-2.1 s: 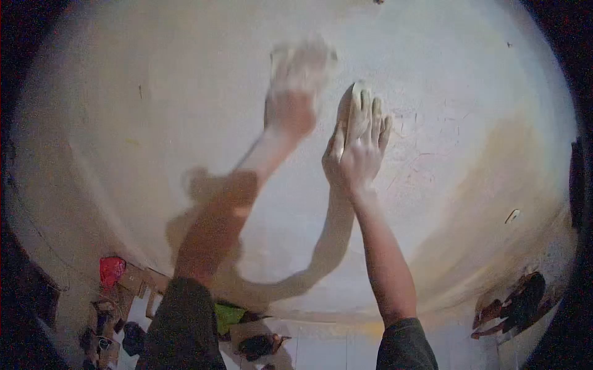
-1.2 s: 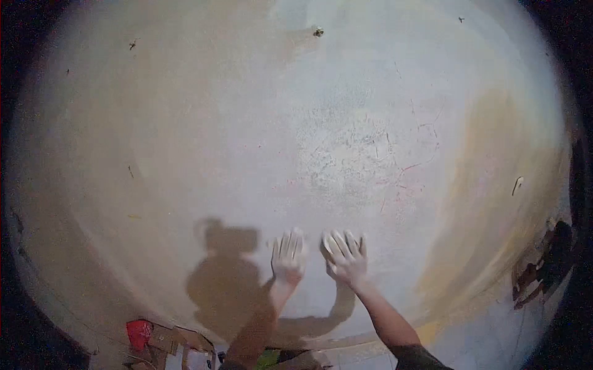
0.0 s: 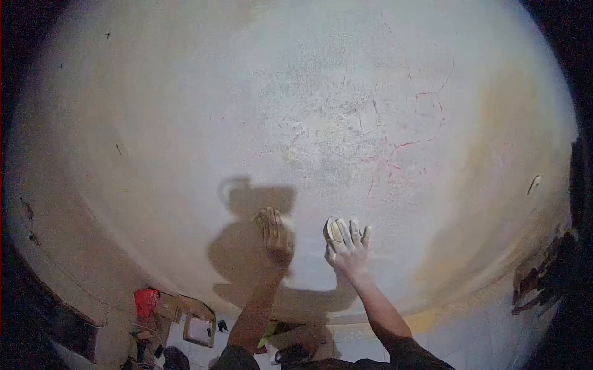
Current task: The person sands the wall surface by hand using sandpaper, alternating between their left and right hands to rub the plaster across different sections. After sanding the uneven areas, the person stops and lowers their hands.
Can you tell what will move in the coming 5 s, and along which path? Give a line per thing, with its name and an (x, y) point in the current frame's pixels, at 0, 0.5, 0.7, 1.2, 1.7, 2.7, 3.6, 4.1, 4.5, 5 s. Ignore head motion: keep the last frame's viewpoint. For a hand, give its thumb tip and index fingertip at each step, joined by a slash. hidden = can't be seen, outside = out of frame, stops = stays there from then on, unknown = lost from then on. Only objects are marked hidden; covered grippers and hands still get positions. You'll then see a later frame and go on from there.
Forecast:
dusty sandpaper sheet: (274, 225) (289, 205) (280, 216) (280, 248) (283, 208) (267, 221) (272, 200) (276, 207) (275, 195) (274, 177)
folded dusty sandpaper sheet: (343, 234) (332, 204) (332, 209) (326, 247) (318, 202) (329, 117) (325, 231) (331, 205) (326, 100) (332, 93)
left hand: (287, 226)/(275, 207) (284, 207)/(282, 194) (294, 229)/(289, 208) (292, 252)/(290, 234) (295, 260)/(295, 243) (266, 236)/(277, 216) (282, 157)/(276, 140) (295, 193)/(291, 168) unknown
right hand: (330, 232)/(327, 214) (315, 212)/(314, 187) (314, 213)/(314, 191) (309, 243)/(311, 225) (298, 215)/(297, 190) (298, 149)/(302, 112) (310, 230)/(307, 210) (313, 211)/(313, 186) (303, 138)/(308, 96) (310, 131)/(316, 83)

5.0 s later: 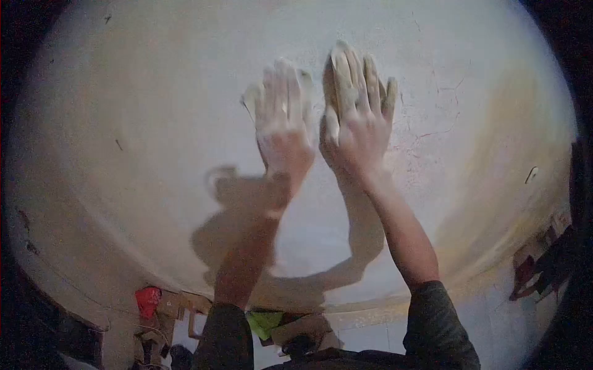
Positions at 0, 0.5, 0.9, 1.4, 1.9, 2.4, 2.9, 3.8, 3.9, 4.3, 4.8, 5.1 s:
dusty sandpaper sheet: (289, 166) (288, 145) (295, 218) (290, 199) (281, 146) (265, 90) (265, 85) (290, 188) (285, 180) (284, 169) (277, 98) (285, 133)
folded dusty sandpaper sheet: (354, 81) (351, 128) (339, 223) (338, 193) (345, 128) (338, 79) (344, 73) (343, 184) (341, 173) (339, 160) (342, 88) (343, 112)
right hand: (330, 118)/(339, 71) (329, 156)/(334, 118) (324, 222)/(324, 201) (318, 201)/(320, 176) (317, 151)/(326, 112) (310, 115)/(320, 69) (315, 102)/(323, 57) (322, 185)/(326, 154) (322, 178)/(325, 145) (315, 168)/(323, 133) (315, 111)/(324, 68) (315, 130)/(321, 89)

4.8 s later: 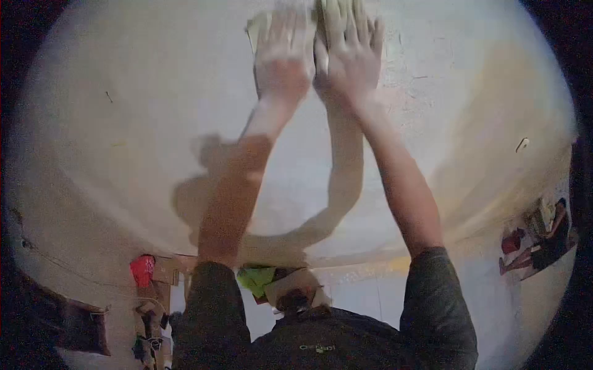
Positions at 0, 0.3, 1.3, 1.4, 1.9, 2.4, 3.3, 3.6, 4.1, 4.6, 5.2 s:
dusty sandpaper sheet: (281, 32) (287, 64) (295, 117) (295, 101) (299, 100) (293, 105) (279, 29) (292, 129) (277, 104) (281, 26) (281, 31)
folded dusty sandpaper sheet: (345, 23) (344, 45) (339, 111) (341, 89) (347, 101) (345, 92) (351, 25) (340, 139) (351, 105) (355, 25) (353, 34)
left hand: (305, 54)/(303, 27) (308, 79)/(307, 49) (313, 114)/(309, 89) (315, 104)/(312, 78) (319, 100)/(318, 72) (313, 105)/(314, 82) (311, 52)/(307, 15) (310, 129)/(309, 104) (298, 113)/(294, 85) (305, 42)/(305, 3) (306, 54)/(303, 11)
right hand: (318, 42)/(329, 6) (317, 60)/(324, 24) (319, 119)/(324, 87) (321, 103)/(325, 68) (323, 108)/(330, 75) (322, 103)/(330, 70) (326, 48)/(335, 8) (322, 140)/(321, 115) (329, 116)/(335, 84) (333, 50)/(342, 16) (337, 60)/(337, 21)

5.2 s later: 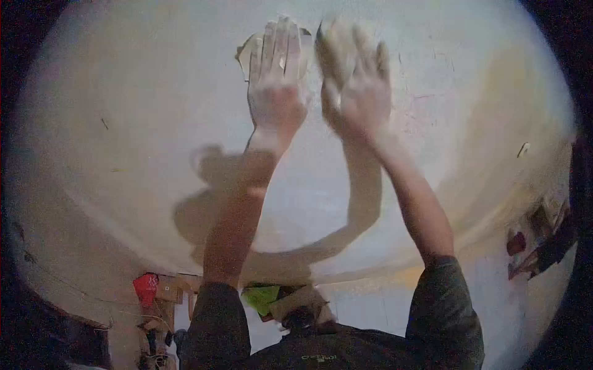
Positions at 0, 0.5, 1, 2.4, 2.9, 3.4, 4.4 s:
folded dusty sandpaper sheet: (347, 53) (371, 47) (398, 28) (340, 150) (343, 99) (334, 101) (351, 39)
right hand: (331, 80)/(329, 40) (356, 37)/outside (379, 31)/outside (344, 157)/(325, 136) (336, 116)/(326, 82) (332, 123)/(318, 96) (345, 70)/(331, 32)

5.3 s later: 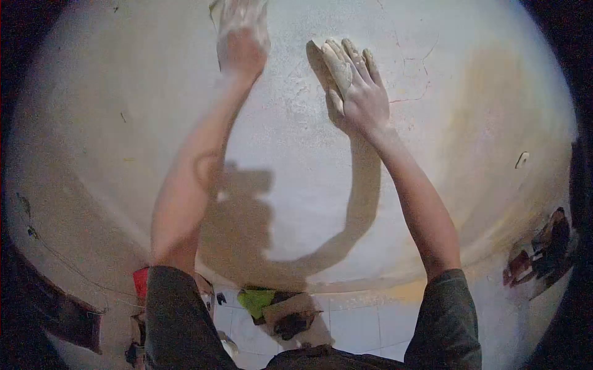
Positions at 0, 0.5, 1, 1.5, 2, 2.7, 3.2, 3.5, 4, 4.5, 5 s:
dusty sandpaper sheet: (239, 14) (241, 24) (248, 47) (262, 83) (293, 122) (240, 46) (239, 48) (286, 132) (262, 84) (260, 111) (261, 109)
folded dusty sandpaper sheet: (337, 64) (339, 66) (336, 66) (340, 68) (343, 70) (343, 70) (339, 70) (338, 72) (334, 70) (342, 10) (367, 49)
left hand: (263, 37)/(269, 11) (262, 44)/(268, 20) (267, 72)/(266, 50) (269, 100)/(278, 81) (292, 129)/(303, 104) (261, 73)/(268, 40) (258, 79)/(262, 49) (279, 136)/(299, 120) (266, 100)/(278, 72) (274, 120)/(268, 84) (274, 126)/(273, 86)
right hand: (329, 88)/(324, 49) (331, 88)/(325, 52) (329, 88)/(323, 51) (331, 91)/(325, 53) (331, 92)/(328, 52) (331, 92)/(329, 52) (329, 94)/(324, 54) (329, 97)/(323, 59) (324, 99)/(319, 60) (320, 41)/outside (344, 79)/(347, 44)

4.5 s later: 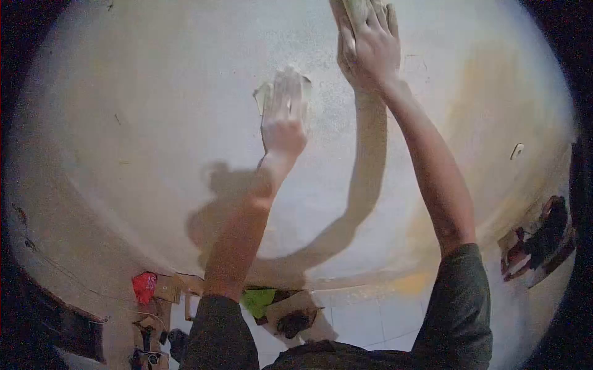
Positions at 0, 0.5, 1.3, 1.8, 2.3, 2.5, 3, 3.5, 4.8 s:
dusty sandpaper sheet: (283, 97) (284, 96) (276, 94) (270, 76) (279, 117) (271, 79) (263, 82) (277, 182) (280, 169)
folded dusty sandpaper sheet: (363, 13) (381, 47) (336, 99) (327, 64) (334, 102) (326, 75) (324, 67) (316, 175) (324, 159)
left hand: (294, 107)/(292, 73) (295, 112)/(297, 75) (294, 109)/(289, 77) (299, 90)/(286, 58) (297, 130)/(291, 102) (292, 99)/(288, 67) (283, 102)/(279, 68) (290, 187)/(288, 169) (295, 174)/(291, 153)
right hand: (343, 38)/outside (361, 72)/(365, 42) (320, 120)/(321, 91) (308, 92)/(314, 58) (313, 125)/(315, 94) (309, 100)/(313, 67) (302, 94)/(307, 61) (310, 188)/(298, 170) (310, 171)/(309, 148)

